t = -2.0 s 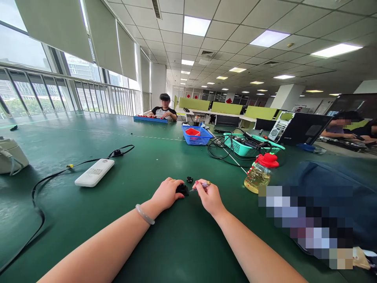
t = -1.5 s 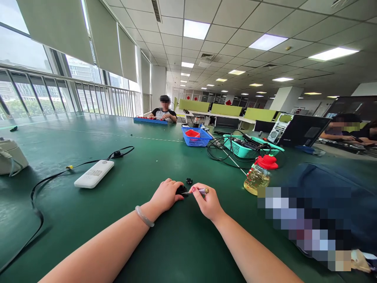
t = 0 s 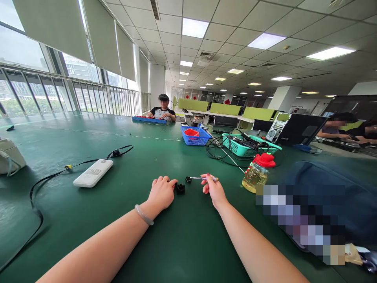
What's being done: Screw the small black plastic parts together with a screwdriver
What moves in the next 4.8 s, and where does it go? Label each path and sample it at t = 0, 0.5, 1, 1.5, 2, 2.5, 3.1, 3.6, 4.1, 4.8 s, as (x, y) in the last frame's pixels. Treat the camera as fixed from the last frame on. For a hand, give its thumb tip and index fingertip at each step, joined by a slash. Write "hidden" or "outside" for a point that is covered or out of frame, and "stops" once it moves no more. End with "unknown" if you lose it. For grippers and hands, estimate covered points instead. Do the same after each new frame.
black plastic housing: (180, 189) (179, 187) (177, 192) (173, 190) (109, 192) (81, 196) (82, 196) (83, 196) (81, 196) (80, 194)
left hand: (173, 185)/(178, 182) (182, 186)/(183, 180) (182, 194)/(186, 185) (174, 192)/(179, 188) (113, 193)/(117, 188) (82, 180)/(84, 179) (82, 187)/(81, 184) (84, 189)/(80, 188) (73, 196)/(77, 188) (85, 193)/(87, 184)

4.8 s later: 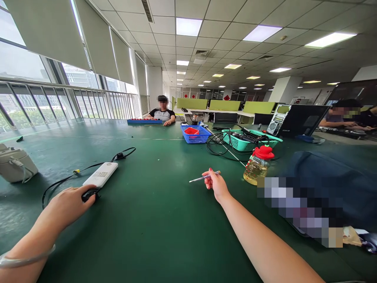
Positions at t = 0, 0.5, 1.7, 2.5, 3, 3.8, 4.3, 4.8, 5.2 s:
small silver screwdriver: (205, 177) (205, 176) (203, 175) (204, 177) (195, 198) (192, 202) (193, 198) (194, 197) (194, 194)
black plastic housing: (90, 195) (91, 195) (137, 188) (180, 184) stops
left hand: (94, 194)/(95, 186) (94, 196)/(94, 187) (138, 191)/(141, 181) (179, 186)/(184, 173) (181, 190)/(182, 174) (180, 187)/(183, 181) stops
right hand: (209, 167)/(204, 176) (209, 167)/(203, 175) (208, 168)/(202, 174) (207, 170)/(204, 177) (187, 200)/(189, 198) (187, 202)/(191, 203) (188, 196)/(190, 199) (189, 194)/(191, 198) (190, 193)/(190, 196)

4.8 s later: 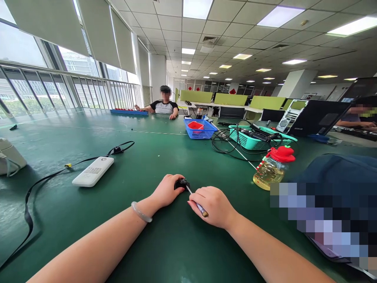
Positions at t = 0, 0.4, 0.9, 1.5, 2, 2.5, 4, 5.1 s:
small silver screwdriver: (197, 204) (198, 199) (196, 205) (198, 200) (202, 187) (206, 183) (210, 184) (200, 181)
right hand: (191, 200)/(193, 204) (192, 198)/(193, 201) (190, 203)/(191, 206) (192, 198)/(192, 199) (197, 188)/(196, 187) (201, 179)/(200, 184) (208, 181)/(204, 185) (198, 183)/(196, 181)

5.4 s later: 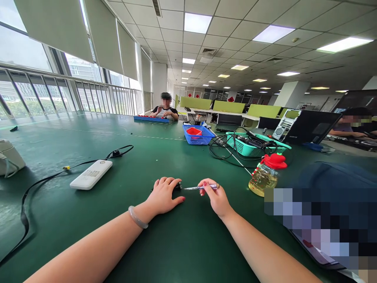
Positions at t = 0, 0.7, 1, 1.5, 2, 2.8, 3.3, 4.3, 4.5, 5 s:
small silver screwdriver: (201, 187) (206, 182) (209, 180) (211, 179) (210, 181) stops
black plastic housing: (176, 187) (169, 191) (129, 197) (86, 188) (84, 198) (78, 199) (79, 198) hidden hidden (83, 194)
small round black plastic insert: (179, 186) (140, 184) (122, 183) (90, 182) (82, 186) hidden hidden hidden hidden hidden
left hand: (184, 198)/(181, 181) (171, 195)/(174, 191) (130, 201)/(136, 196) (90, 187)/(97, 178) (88, 187)/(89, 179) (87, 201)/(94, 191) (72, 202)/(87, 187) (82, 199)/(92, 189) (81, 198)/(92, 187) (86, 193)/(88, 186)
right hand: (204, 182)/(198, 188) (212, 174)/(208, 181) (215, 171)/(211, 178) stops

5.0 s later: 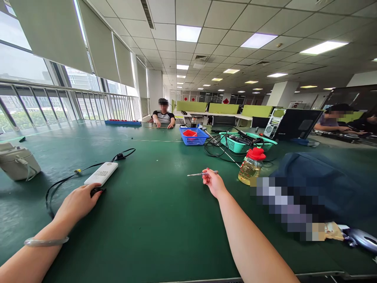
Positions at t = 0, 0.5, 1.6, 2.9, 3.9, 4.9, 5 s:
small silver screwdriver: (203, 174) (193, 175) (187, 179) (189, 179) (185, 184) (183, 187) (182, 186)
black plastic housing: (97, 190) (176, 181) stops
left hand: (101, 189)/(100, 185) (174, 182)/(183, 171) (176, 185)/(177, 179) stops
right hand: (206, 167)/(204, 172) (189, 175)/(188, 176) (185, 177)/(184, 180) (184, 177)/(185, 182) (180, 184)/(179, 188) (177, 186)/(177, 191) (177, 186)/(178, 191)

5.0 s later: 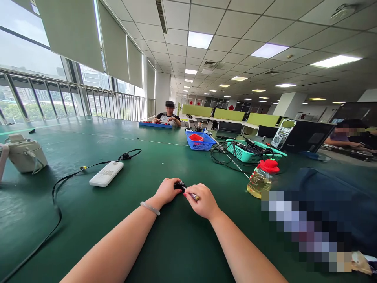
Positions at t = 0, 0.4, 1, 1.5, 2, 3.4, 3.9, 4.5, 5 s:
small silver screwdriver: (190, 193) (192, 191) (198, 185) (199, 185) (195, 190) (200, 186) (196, 189) (201, 183) (199, 185)
right hand: (185, 193)/(185, 198) (188, 191)/(186, 196) (196, 181)/(195, 186) (199, 185)/(198, 186) (191, 189)/(188, 193) (198, 182)/(196, 189) (192, 186)/(191, 193) (196, 181)/(195, 184) (196, 180)/(194, 185)

